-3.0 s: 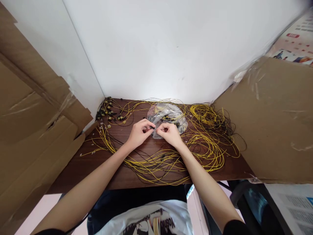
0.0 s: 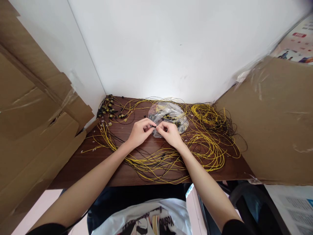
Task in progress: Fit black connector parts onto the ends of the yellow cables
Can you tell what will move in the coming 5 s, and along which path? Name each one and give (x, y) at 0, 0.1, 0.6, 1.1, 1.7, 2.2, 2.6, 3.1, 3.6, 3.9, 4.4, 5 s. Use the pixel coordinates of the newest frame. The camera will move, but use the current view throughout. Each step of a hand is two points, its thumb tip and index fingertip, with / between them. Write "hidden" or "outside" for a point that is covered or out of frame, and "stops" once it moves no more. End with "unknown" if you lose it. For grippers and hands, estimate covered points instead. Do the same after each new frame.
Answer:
small black connector: (154, 127) (154, 127) (154, 126) (154, 126) (154, 126) (153, 125) (154, 126) (152, 123) (154, 124) (155, 126) (145, 118) (156, 125)
left hand: (153, 128)/(156, 127) (153, 128)/(156, 127) (154, 128)/(156, 127) (154, 128)/(156, 126) (154, 128)/(156, 127) (153, 127)/(155, 125) (154, 129)/(156, 126) (153, 125)/(154, 122) (154, 127)/(156, 125) (154, 128)/(157, 125) (147, 117)/(149, 114) (157, 128)/(156, 125)
right hand: (157, 128)/(159, 132) (158, 128)/(159, 132) (158, 127)/(157, 130) (158, 126)/(158, 130) (157, 127)/(157, 130) (159, 126)/(159, 129) (157, 126)/(158, 130) (160, 125)/(158, 128) (158, 127)/(157, 130) (157, 127)/(156, 130) (161, 122)/(160, 128) (157, 126)/(156, 127)

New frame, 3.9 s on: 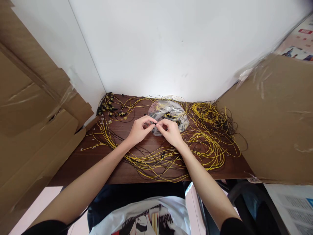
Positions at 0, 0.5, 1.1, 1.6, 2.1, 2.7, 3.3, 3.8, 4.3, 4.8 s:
small black connector: (155, 124) (145, 116) (156, 124) (155, 125) (155, 125) (157, 122) stops
left hand: (155, 126)/(157, 123) (147, 115)/(149, 112) (157, 127)/(157, 123) (156, 127)/(156, 126) (156, 127)/(156, 126) (157, 124)/(159, 123) (157, 126)/(158, 122) (157, 123)/(158, 122) (157, 123)/(158, 121) (157, 125)/(158, 122)
right hand: (157, 125)/(156, 128) (161, 121)/(160, 126) (158, 124)/(156, 125) (159, 124)/(158, 126) (161, 122)/(159, 123) (161, 121)/(159, 121) (160, 122)/(159, 123) (160, 122)/(159, 124) (161, 121)/(159, 120) (160, 121)/(158, 124)

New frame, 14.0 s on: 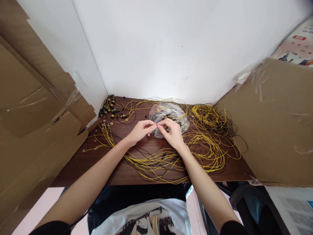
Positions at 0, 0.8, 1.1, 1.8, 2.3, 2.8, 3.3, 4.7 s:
right hand: (159, 126)/(156, 126) (163, 123)/(161, 124) (160, 125)/(158, 125) (160, 125)/(157, 126) (159, 125)/(157, 123) (162, 123)/(159, 123) (164, 122)/(162, 123) (161, 124)/(159, 123)

